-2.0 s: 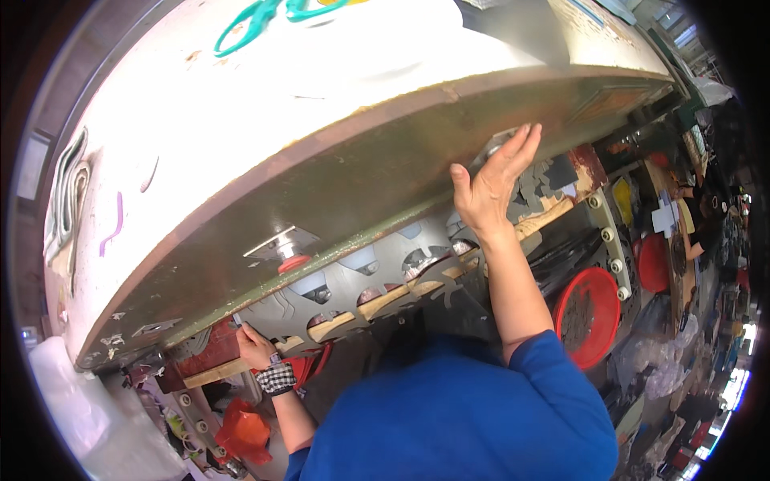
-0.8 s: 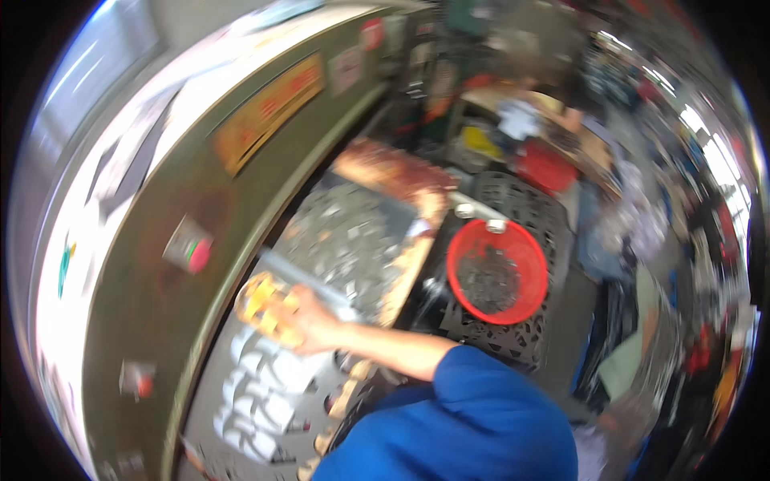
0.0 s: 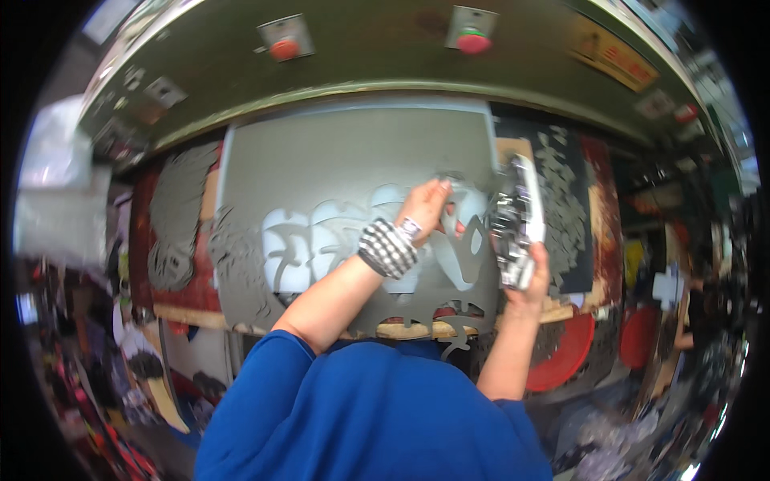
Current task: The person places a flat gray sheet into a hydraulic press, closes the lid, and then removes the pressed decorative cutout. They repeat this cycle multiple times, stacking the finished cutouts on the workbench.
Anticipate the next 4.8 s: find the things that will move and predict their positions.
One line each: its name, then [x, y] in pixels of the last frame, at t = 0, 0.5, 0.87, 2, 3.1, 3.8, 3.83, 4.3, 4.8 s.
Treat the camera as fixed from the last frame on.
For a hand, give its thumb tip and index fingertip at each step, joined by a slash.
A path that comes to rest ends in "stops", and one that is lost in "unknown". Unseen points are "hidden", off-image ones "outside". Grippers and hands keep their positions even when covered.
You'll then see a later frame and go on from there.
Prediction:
yellow shoe-shaped cutting die: [517, 220] [566, 257] [547, 259] [534, 267] [534, 267] [534, 267] [547, 259] [556, 259] [577, 274]
large gray perforated sheet: [359, 216] [359, 216] [359, 216] [323, 217] [303, 227] [307, 216] [307, 216] [362, 201] [377, 209]
gray openwork shoe cutouts: [460, 228] [214, 268] [230, 252] [225, 259] [103, 256] [161, 254] stops
left hand: [444, 178]/[449, 193] [190, 235]/[205, 242] [227, 272]/[217, 263] [265, 316]/[264, 279] [93, 241]/[89, 235] [221, 282]/[204, 266] [228, 286]/[212, 270] [247, 211]/[233, 206] [235, 207]/[212, 206]
right hand: [530, 246]/[529, 222] [545, 270]/[580, 260] [522, 258]/[547, 248] [298, 287]/[309, 299] [319, 295]/[317, 291] [506, 275]/[516, 269] [518, 280]/[531, 273] [521, 281]/[555, 275] [563, 291]/[574, 273]

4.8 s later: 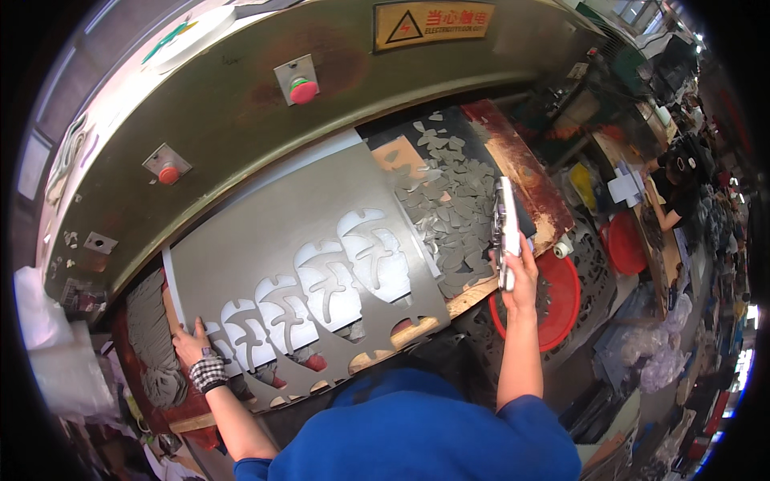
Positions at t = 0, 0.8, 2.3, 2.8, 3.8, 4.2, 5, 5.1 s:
yellow shoe-shaped cutting die: [505, 232] [294, 235] hidden hidden [241, 279] [243, 252] [416, 216] [403, 219]
large gray perforated sheet: [307, 271] [265, 285] [283, 324] [279, 296] [295, 284] stops
white cutting board: [301, 247] [301, 247] [287, 286] [267, 253] [274, 267] stops
red sliding press table with wooden edge: [325, 271] [325, 271] [305, 318] [251, 280] [294, 291] stops
left hand: [197, 320]/[179, 327] [202, 335]/[201, 344] [212, 362]/[214, 361] [217, 338]/[223, 344] [222, 338]/[214, 334] [229, 301]/[227, 310] [197, 295]/[197, 297] [186, 300]/[193, 299]
right hand: [507, 253]/[511, 232] [338, 292]/[334, 245] [379, 203]/[446, 164] [399, 231]/[414, 214] [258, 308]/[250, 262] [252, 259]/[261, 239] [430, 258]/[416, 246] [410, 266]/[401, 254]

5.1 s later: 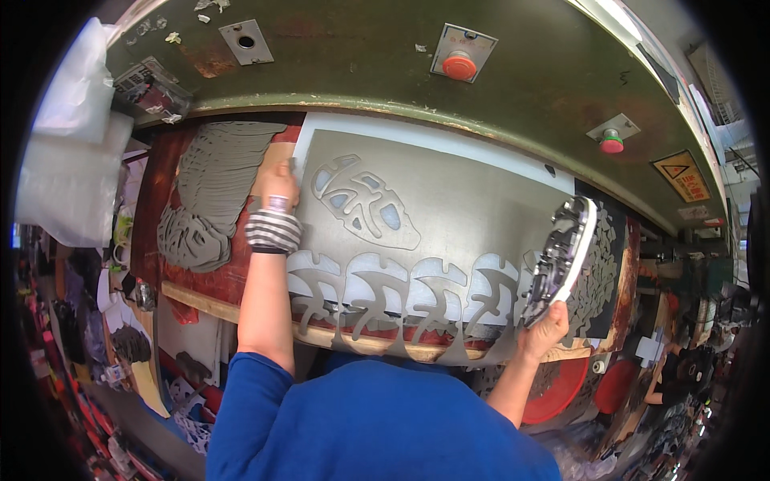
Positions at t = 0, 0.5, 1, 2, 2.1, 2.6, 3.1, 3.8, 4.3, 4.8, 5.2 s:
yellow shoe-shaped cutting die: [559, 261] [449, 197] [456, 196] [456, 196] [456, 196] hidden hidden [448, 198] [531, 232] [603, 338] [581, 304]
large gray perforated sheet: [427, 240] [427, 240] [427, 240] [427, 240] [427, 240] [417, 216] [425, 206] [403, 275] stops
white cutting board: [431, 210] [431, 210] [431, 210] [430, 227] [432, 212] [419, 196] [432, 179] [425, 226] stops
red sliding press table with wooden edge: [403, 240] [403, 240] [403, 240] [409, 262] [407, 249] [413, 228] [423, 213] [410, 257] stops
left hand: [284, 163]/[290, 168] [297, 182]/[296, 170] [296, 178]/[298, 169] [250, 222]/[249, 214] [253, 230]/[248, 222] [288, 169]/[283, 184] [287, 169]/[285, 180] [343, 198]/[339, 175] [358, 236]/[357, 210] [370, 235]/[368, 209] [510, 384]/[522, 367]
right hand: [559, 303]/[548, 287] [451, 238]/[489, 201] [485, 252]/[514, 225] [477, 273]/[491, 255] [538, 241]/[569, 233] [602, 173]/[643, 193] [566, 225]/[562, 233] [452, 247]/[489, 207] [520, 289]/[547, 255] [572, 369]/[593, 351] [550, 340]/[583, 325]

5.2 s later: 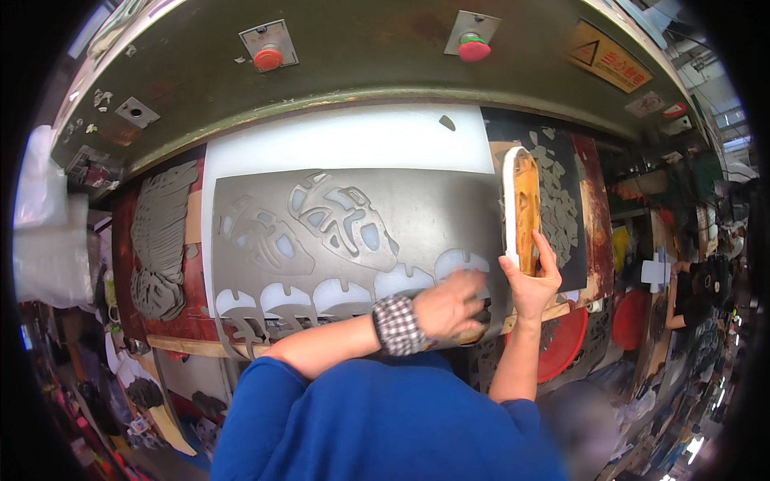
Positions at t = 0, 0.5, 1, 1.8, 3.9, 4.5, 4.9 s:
yellow shoe-shaped cutting die: [521, 210] [438, 200] [447, 184] hidden [628, 310] [586, 342] [606, 315]
large gray perforated sheet: [355, 253] [355, 253] [356, 258] [352, 253] [373, 321] stops
white cutting board: [349, 192] [349, 192] [354, 219] hidden [362, 251] stops
red sliding press table with wooden edge: [355, 228] [355, 228] [363, 254] [362, 260] [363, 290] stops
gray openwork shoe cutouts: hidden hidden hidden hidden hidden [544, 311] [447, 308]
left hand: [472, 322]/[481, 300] [292, 264]/[298, 258] [199, 301]/[190, 290] [217, 229]/[217, 233] [455, 311]/[462, 277] [537, 359]/[541, 335] [446, 330]/[443, 310]
right hand: [497, 259]/[531, 230] [467, 245]/[464, 192] [476, 257]/[481, 254] [455, 105]/[519, 99] [640, 325]/[622, 306] [595, 371]/[566, 350] [612, 329]/[601, 313]

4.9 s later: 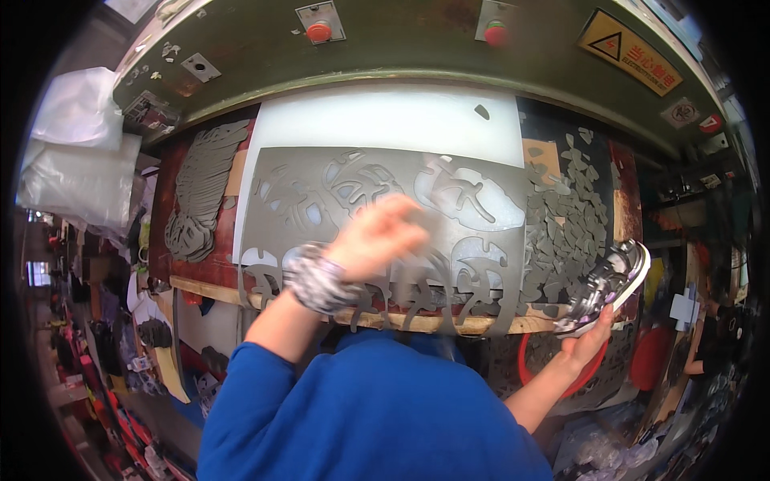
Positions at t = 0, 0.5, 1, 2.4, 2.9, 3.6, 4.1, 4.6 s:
yellow shoe-shaped cutting die: [604, 289] [581, 286] [587, 296] stops
large gray perforated sheet: [385, 234] [385, 234] [385, 234] [379, 233] [383, 242] [375, 242] [377, 241] [364, 251]
gray openwork shoe cutouts: [427, 216] [374, 198] [374, 205] [140, 82] [282, 204] [289, 223] [282, 222] [184, 162]
left hand: [421, 234]/[426, 219] [368, 204]/[370, 197] [376, 219]/[373, 196] [124, 84]/[142, 87] [297, 238]/[299, 216] [322, 303]/[327, 262] [321, 291]/[320, 246] [116, 169]/[129, 148]
right hand: [606, 306]/[602, 288] [559, 280]/[581, 272] [446, 251]/[444, 235] [389, 259]/[395, 249] [338, 260]/[342, 212] [346, 276]/[355, 223] [342, 266]/[350, 218] [353, 264]/[364, 238]

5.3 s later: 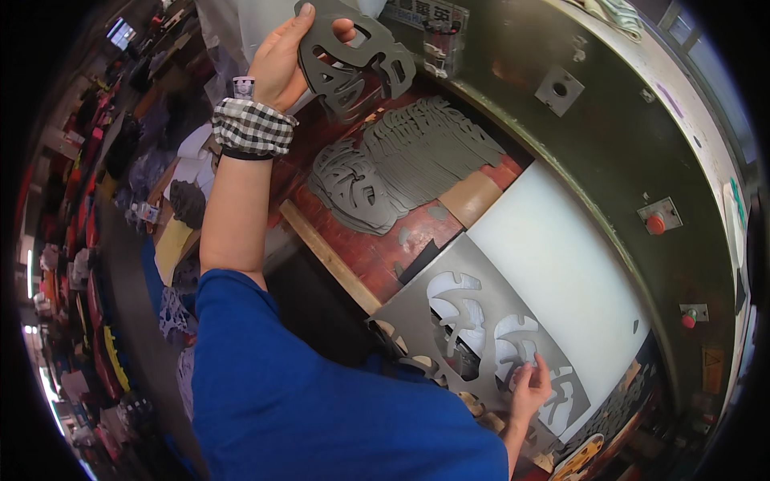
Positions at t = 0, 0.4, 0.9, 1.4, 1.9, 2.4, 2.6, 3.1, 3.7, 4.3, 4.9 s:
large gray perforated sheet: [481, 337] [480, 336] [481, 341] [481, 344] [479, 349] [482, 348] [480, 352] [417, 396] [267, 354] [271, 379] outside
gray openwork shoe cutouts: [353, 60] [318, 66] [348, 182] [346, 185] [347, 191] [347, 191] [347, 191] [347, 191] hidden hidden hidden
left hand: [306, 7]/[334, 15] [287, 40]/[302, 41] [370, 229]/[379, 193] [362, 231]/[370, 204] [340, 203]/[345, 185] [334, 269]/[336, 249] [397, 312]/[390, 284] [322, 386]/[320, 395] [243, 404]/[260, 407] outside/[381, 474] outside
right hand: [526, 364]/[534, 354] [522, 356]/[530, 346] [518, 363]/[526, 353] [510, 366]/[517, 356] [528, 384]/[536, 377] [546, 444]/[556, 446] [543, 440]/[552, 441] [561, 420]/[555, 416] [349, 195]/[359, 197] [143, 136]/[148, 142] unknown

